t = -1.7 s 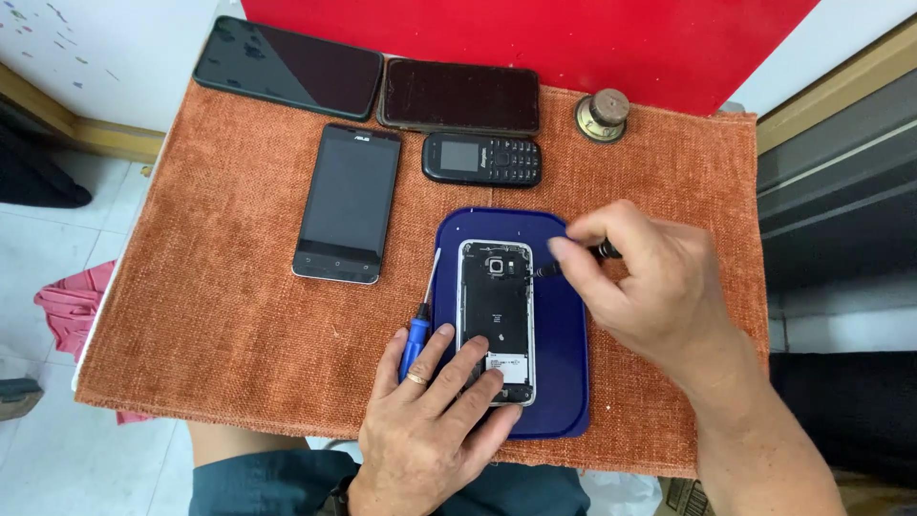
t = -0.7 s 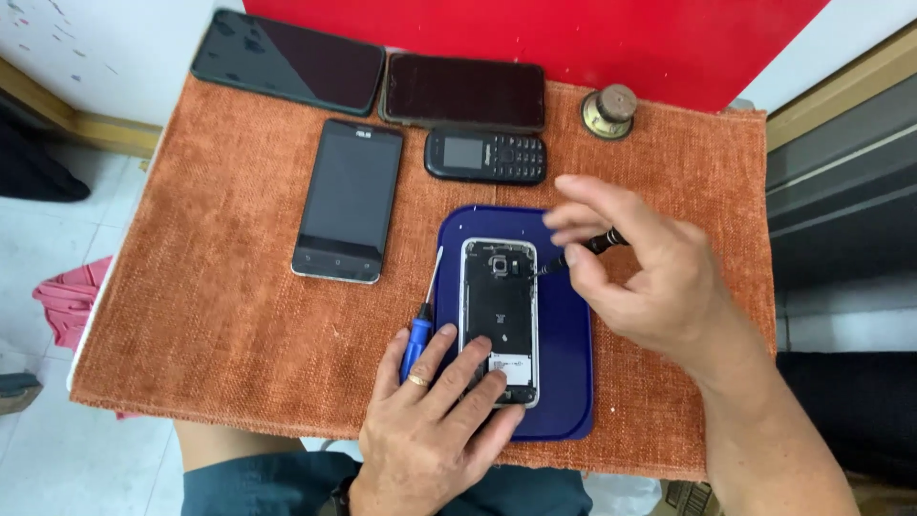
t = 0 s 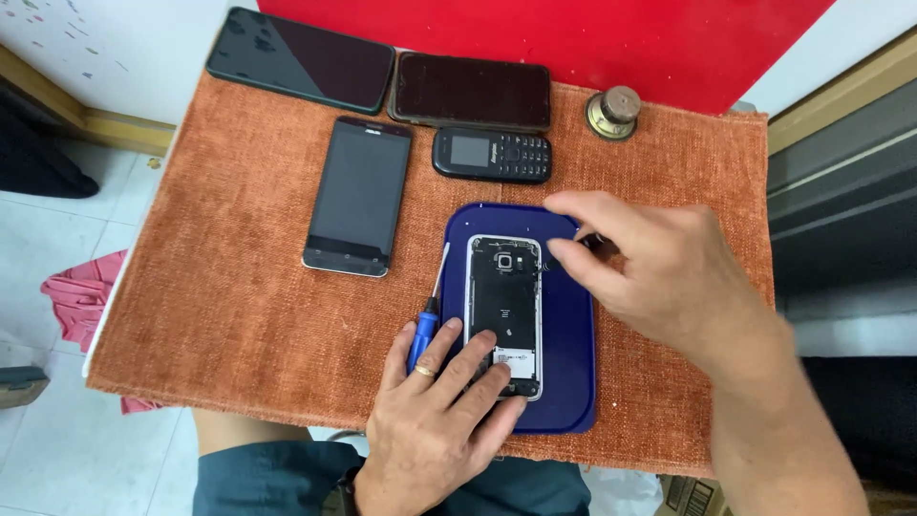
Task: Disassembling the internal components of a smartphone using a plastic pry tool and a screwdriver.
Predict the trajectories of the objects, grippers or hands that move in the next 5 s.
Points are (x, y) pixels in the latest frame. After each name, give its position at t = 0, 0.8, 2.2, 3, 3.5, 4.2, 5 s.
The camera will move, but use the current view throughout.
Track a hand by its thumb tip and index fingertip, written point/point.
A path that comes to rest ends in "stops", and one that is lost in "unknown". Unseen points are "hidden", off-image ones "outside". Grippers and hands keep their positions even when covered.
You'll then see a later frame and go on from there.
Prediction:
black precision screwdriver: (587, 247) (584, 222) hidden (558, 229) (572, 235) (580, 236) (583, 233)
left hand: (525, 394)/(504, 374) (515, 393)/(502, 372) (637, 408)/(627, 394) outside (513, 459)/(499, 420) (497, 406)/(471, 326) (494, 398)/(471, 334)
right hand: (557, 245)/(551, 205) (556, 224)/(535, 168) (575, 213)/(550, 188) (527, 202)/(533, 191) (545, 220)/(530, 201) (549, 226)/(542, 193) (562, 225)/(540, 189)

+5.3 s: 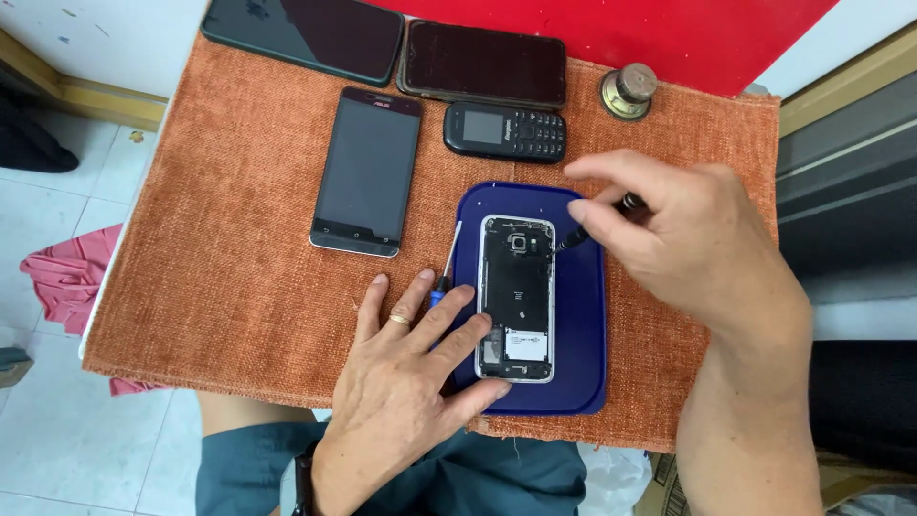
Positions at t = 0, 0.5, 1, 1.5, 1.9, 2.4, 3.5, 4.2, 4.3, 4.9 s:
right hand: (577, 208)/(567, 174) (597, 227)/(554, 179) (576, 229)/(561, 190) (589, 218)/(564, 178) (601, 219)/(567, 179) (589, 247)/(555, 207) (602, 243)/(573, 192) (582, 227)/(548, 191) (568, 212)/(562, 187) (593, 239)/(549, 187)

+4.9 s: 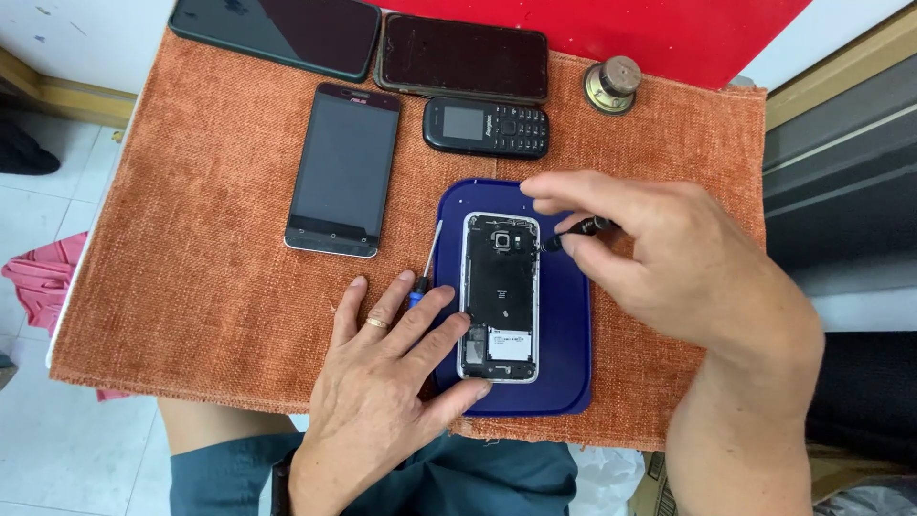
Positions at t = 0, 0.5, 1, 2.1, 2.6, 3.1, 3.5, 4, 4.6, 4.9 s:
black precision screwdriver: (582, 229) (589, 220) (584, 231) (581, 228) (582, 225) (591, 218) (592, 220) (593, 215) (589, 230) (585, 231)
right hand: (574, 236)/(527, 184) (553, 211)/(537, 177) (568, 239)/(516, 189) (578, 244)/(519, 162) (571, 239)/(531, 172) (552, 212)/(550, 179) (554, 214)/(543, 182) (563, 208)/(553, 165) (565, 228)/(544, 194) (572, 236)/(535, 185)

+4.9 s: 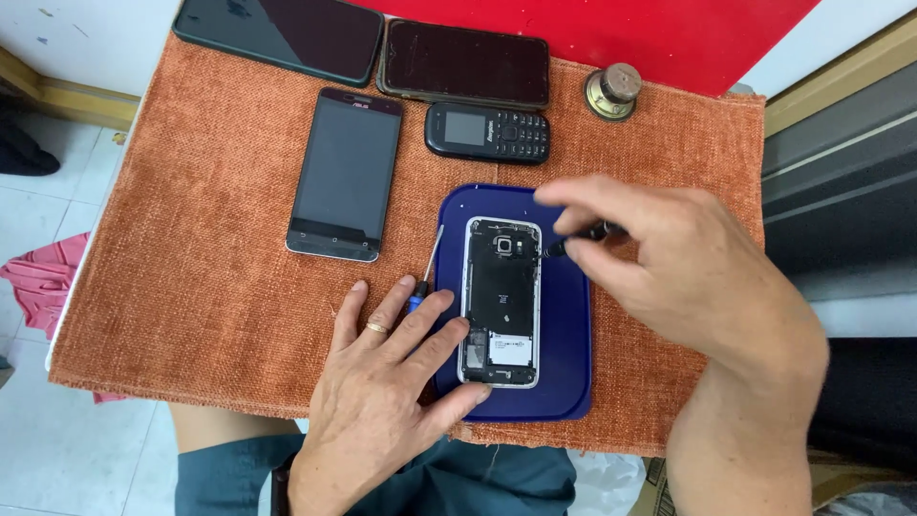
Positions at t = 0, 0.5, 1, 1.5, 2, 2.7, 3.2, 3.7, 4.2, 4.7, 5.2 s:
black precision screwdriver: (586, 236) (590, 226) (589, 230) (582, 234) (601, 221) (594, 221) (588, 217) (589, 231) (598, 223) (587, 236) (593, 228)
left hand: (489, 387)/(462, 326) (489, 387)/(463, 323) (489, 387)/(462, 323) (489, 389)/(462, 324) (490, 387)/(461, 325) (490, 387)/(462, 325) (486, 389)/(469, 326) (498, 419)/(478, 326) (487, 392)/(473, 330) (482, 397)/(474, 340) (489, 390)/(472, 332)
right hand: (574, 241)/(537, 190) (554, 221)/(540, 174) (572, 236)/(530, 187) (561, 238)/(521, 188) (563, 210)/(576, 219) (565, 208)/(557, 196) (571, 217)/(536, 152) (556, 226)/(523, 183) (569, 218)/(547, 179) (573, 239)/(531, 198) (558, 218)/(545, 196)

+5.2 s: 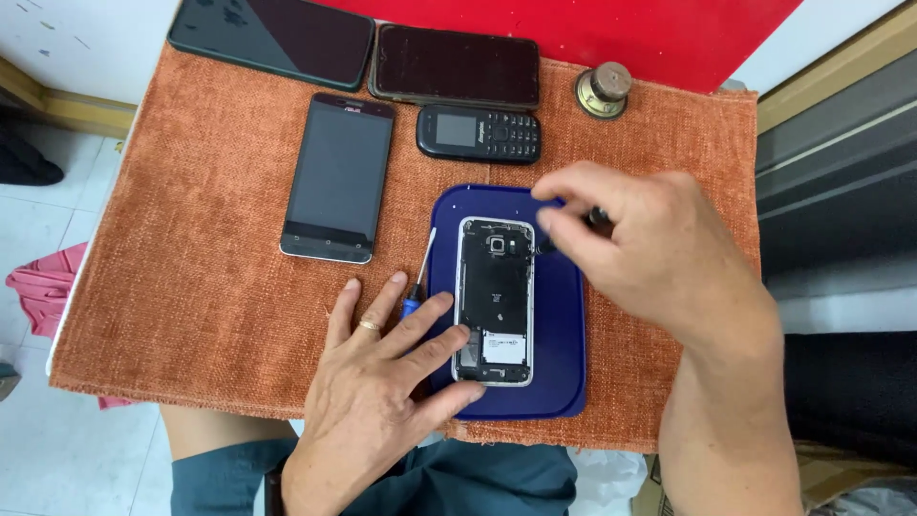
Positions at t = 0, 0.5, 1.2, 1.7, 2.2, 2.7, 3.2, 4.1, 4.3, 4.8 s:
right hand: (546, 215)/(532, 194) (568, 217)/(530, 175) (555, 240)/(571, 187) (571, 233)/(539, 200) (559, 233)/(517, 169) (544, 217)/(529, 175) (556, 202)/(548, 177) (559, 234)/(507, 188) (550, 218)/(521, 183) (559, 225)/(510, 183)

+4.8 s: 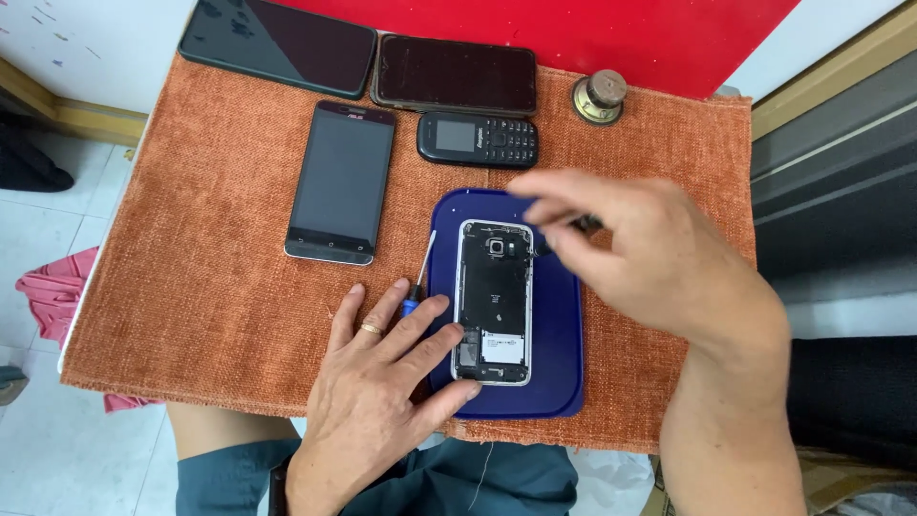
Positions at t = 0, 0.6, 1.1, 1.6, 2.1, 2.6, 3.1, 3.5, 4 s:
left hand: (479, 383)/(458, 329) (478, 383)/(457, 329) (479, 383)/(457, 329) (476, 384)/(457, 332) (478, 386)/(458, 332) (478, 385)/(458, 331) (477, 385)/(456, 331) (483, 426)/(477, 349) (477, 388)/(466, 343)
right hand: (554, 227)/(506, 187) (542, 213)/(536, 173) (550, 232)/(511, 179) (548, 238)/(508, 186) (538, 224)/(525, 187) (550, 219)/(519, 189) (553, 241)/(515, 172) (550, 231)/(548, 120) (550, 230)/(528, 137)

